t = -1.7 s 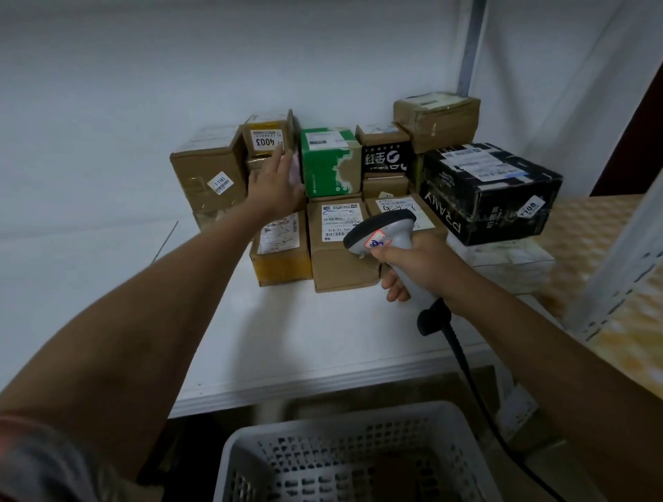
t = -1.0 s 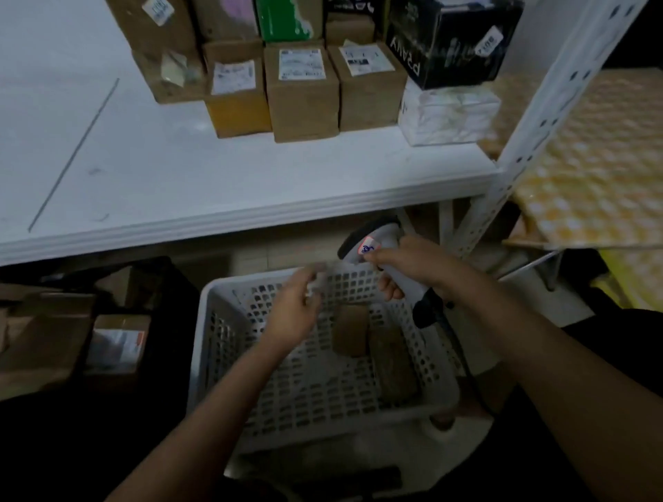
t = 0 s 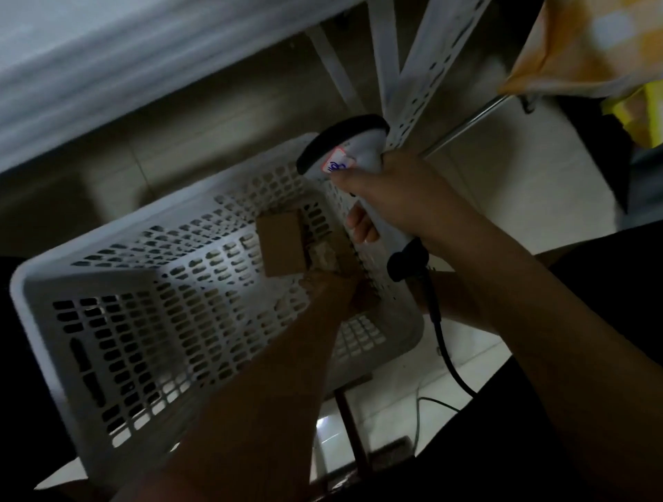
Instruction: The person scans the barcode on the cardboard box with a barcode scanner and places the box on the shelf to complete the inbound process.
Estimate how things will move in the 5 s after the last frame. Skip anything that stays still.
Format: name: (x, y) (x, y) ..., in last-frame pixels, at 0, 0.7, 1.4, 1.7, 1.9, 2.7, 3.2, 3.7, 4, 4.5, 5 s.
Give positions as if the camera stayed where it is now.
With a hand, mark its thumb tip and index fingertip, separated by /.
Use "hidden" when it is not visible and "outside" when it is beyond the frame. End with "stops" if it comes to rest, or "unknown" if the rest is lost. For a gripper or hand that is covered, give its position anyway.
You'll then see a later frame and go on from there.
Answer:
gray and black barcode scanner: (365, 171) (357, 172) (236, 186) hidden hidden hidden hidden hidden hidden hidden hidden
brown cardboard box with blue print: (342, 271) (325, 277) (218, 294) (71, 350) hidden outside outside hidden hidden hidden hidden
left hand: (355, 271)/(311, 276) (330, 280)/(316, 284) (195, 309)/(187, 291) (6, 420)/outside unknown
right hand: (329, 169)/(338, 197) (323, 178)/(332, 197) (170, 203)/(210, 235) unknown

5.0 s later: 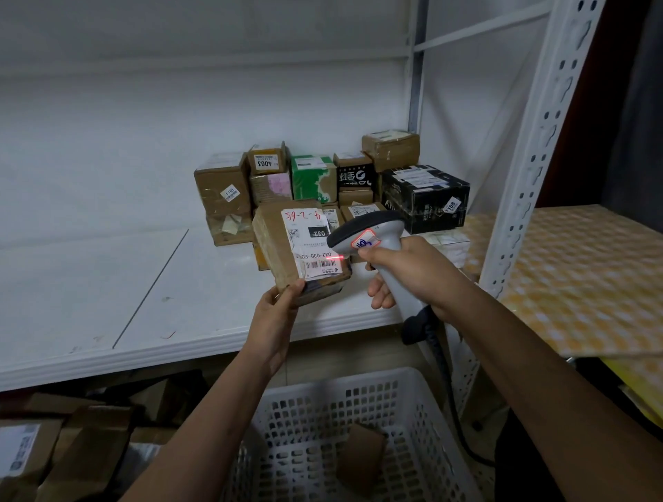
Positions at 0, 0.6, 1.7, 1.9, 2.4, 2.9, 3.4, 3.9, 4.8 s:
gray and black barcode scanner: (383, 245) (403, 221) (397, 227) (398, 235) (396, 355) (415, 394) (409, 395) (407, 392) (400, 386)
brown cardboard box with blue print: (302, 248) (297, 172) (311, 147) stops
small cardboard box with yellow tape: (360, 457) (360, 457) (360, 457) (360, 457) (360, 457) (360, 457) (364, 455) (365, 452) (365, 428)
left hand: (303, 281)/(298, 283) (280, 175)/(293, 183) (328, 191)/(324, 164) (336, 203)/(331, 172) (328, 394)/(328, 374) (335, 488)/(319, 472) (383, 469)/(339, 444) (362, 446)/(361, 456) (359, 416)/(356, 420)
right hand: (359, 249)/(366, 270) (384, 222)/(389, 244) (381, 229)/(385, 246) (380, 236)/(386, 255) (378, 360)/(389, 382) (399, 393)/(409, 414) (392, 392)/(405, 418) (391, 391)/(402, 415) (385, 380)/(391, 404)

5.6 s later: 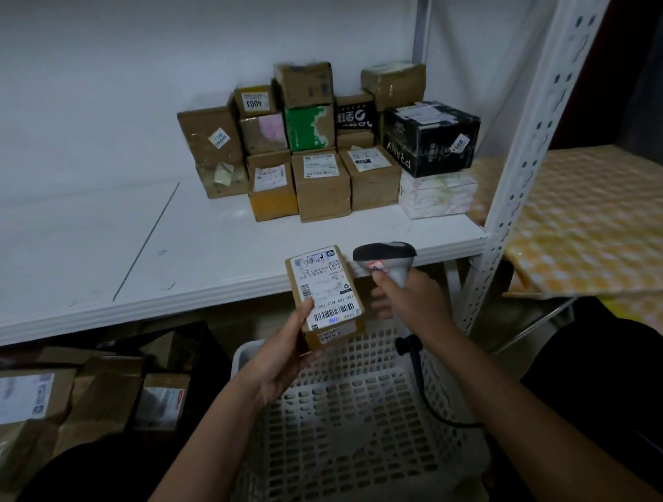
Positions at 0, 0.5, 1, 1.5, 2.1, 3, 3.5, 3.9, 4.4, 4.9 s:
gray and black barcode scanner: (394, 271) (386, 226) (384, 157) (383, 171) (379, 169) (339, 124) (342, 135) (354, 133) (389, 283) (415, 371)
small cardboard box with yellow tape: (324, 295) (314, 258) (304, 203) (303, 202) (301, 208) (241, 52) (251, 60) (254, 55) hidden hidden
white plastic basket: (354, 419) (354, 419) (354, 419) (354, 419) (354, 419) (354, 419) (354, 419) (354, 419) (354, 419) (343, 409)
left hand: (314, 304)/(331, 308) (307, 266)/(318, 271) (294, 206)/(307, 220) (294, 204)/(307, 217) (289, 207)/(301, 221) (222, 35)/(237, 57) (244, 78)/(240, 74) (261, 95)/(263, 84) (355, 360)/(363, 362) (361, 484)/(369, 467)
right hand: (373, 270)/(375, 284) (365, 228)/(371, 241) (359, 166)/(370, 192) (360, 181)/(373, 203) (356, 179)/(369, 203) (322, 123)/(329, 150) (327, 138)/(335, 161) (337, 136)/(343, 159) (373, 293)/(390, 309) (398, 379)/(416, 396)

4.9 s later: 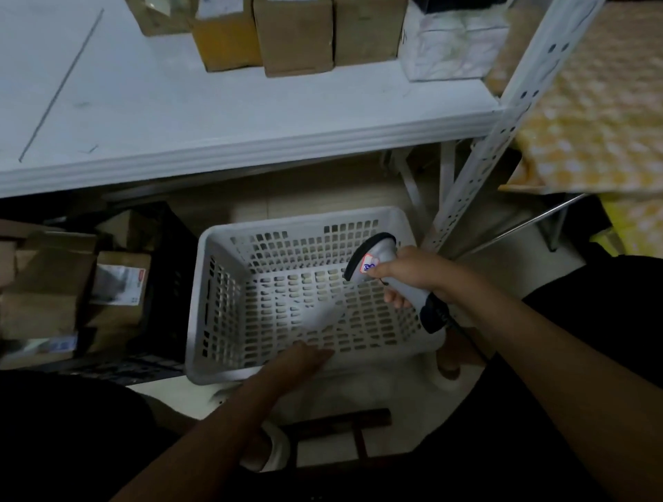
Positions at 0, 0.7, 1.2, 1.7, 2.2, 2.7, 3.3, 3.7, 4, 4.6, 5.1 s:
gray and black barcode scanner: (383, 263) (388, 214) (393, 220) (383, 209) (322, 219) (260, 223) (280, 226) (312, 247) (309, 247) (240, 197) (248, 178)
white plastic basket: (311, 295) (317, 219) (319, 209) (319, 204) stops
black plastic crate of parcels: (83, 295) (83, 295) (83, 295) (83, 295) (83, 295) (41, 316) (90, 323) (132, 319) (132, 318) (124, 309) (124, 309)
cardboard box with 032 label and red 63 marking: (47, 288) (47, 288) (47, 288) (47, 288) (47, 288) (47, 288) (47, 288) (47, 288) (47, 288) (119, 319) (56, 263)
left hand: (321, 357)/(331, 344) (332, 223)/(333, 221) (309, 222)/(315, 215) (313, 222)/(314, 212) (247, 273)/(234, 246) (158, 329)/(139, 315) (209, 327)/(197, 319) (263, 325)/(248, 316) (266, 325)/(255, 323) (210, 304)/(175, 277) (147, 256)/(85, 196)
right hand: (364, 270)/(381, 287) (369, 217)/(381, 236) (374, 222)/(385, 240) (364, 211)/(375, 230) (303, 224)/(315, 240) (240, 233)/(258, 246) (258, 235)/(274, 249) (289, 254)/(306, 273) (286, 254)/(302, 272) (216, 203)/(229, 224) (221, 184)/(233, 206)

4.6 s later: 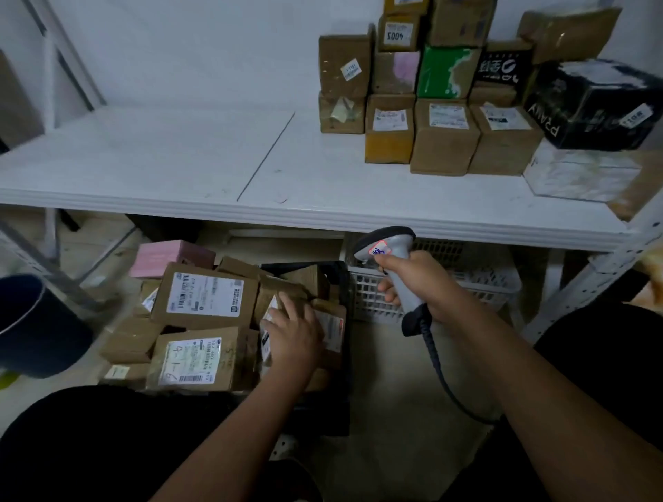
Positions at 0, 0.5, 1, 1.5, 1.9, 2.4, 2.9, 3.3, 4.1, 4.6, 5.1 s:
gray and black barcode scanner: (394, 257) (410, 245) (487, 163) (480, 137) (469, 154) (511, 102) (515, 64) (513, 64) (618, 70) (640, 82) (619, 90)
cardboard box with 032 label and red 63 marking: (285, 326) (304, 270) (381, 175) (386, 179) (408, 190) (408, 146) (414, 131) (413, 134) (473, 90) (534, 6) (522, 15)
left hand: (327, 338)/(304, 307) (318, 284)/(290, 233) (373, 212)/(401, 162) (378, 153)/(362, 169) (412, 186)/(393, 195) (412, 166)/(410, 179) (422, 143)/(411, 156) (423, 146)/(411, 159) (466, 83)/(468, 97) outside/(533, 19) (525, 69)/(512, 31)
right hand: (374, 257)/(378, 275) (390, 245)/(391, 263) (465, 160)/(460, 178) (459, 135)/(455, 154) (451, 148)/(447, 166) (486, 101)/(481, 117) (486, 66)/(481, 102) (485, 67)/(482, 103) (592, 65)/(578, 93) (616, 76)/(601, 103) (595, 87)/(583, 110)

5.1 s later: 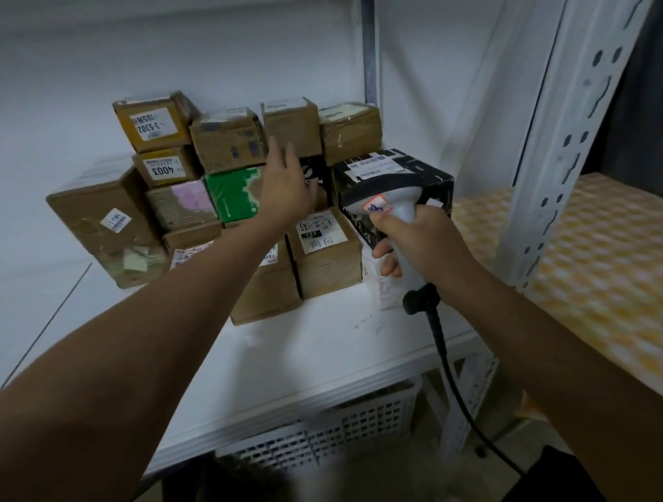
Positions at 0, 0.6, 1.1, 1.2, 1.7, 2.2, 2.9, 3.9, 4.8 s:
gray and black barcode scanner: (397, 209) (365, 221) outside outside outside outside (167, 501) (168, 480) (343, 331)
flat cardboard box with red-marked white label: outside outside outside outside outside outside outside outside (131, 428)
left hand: (313, 181)/(284, 146) (291, 212)/(278, 173) outside outside outside outside outside outside/(124, 485) (170, 368)/(187, 357)
right hand: (372, 211)/(374, 233) (336, 224)/(341, 245) outside outside outside outside outside outside (310, 337)/(318, 369)

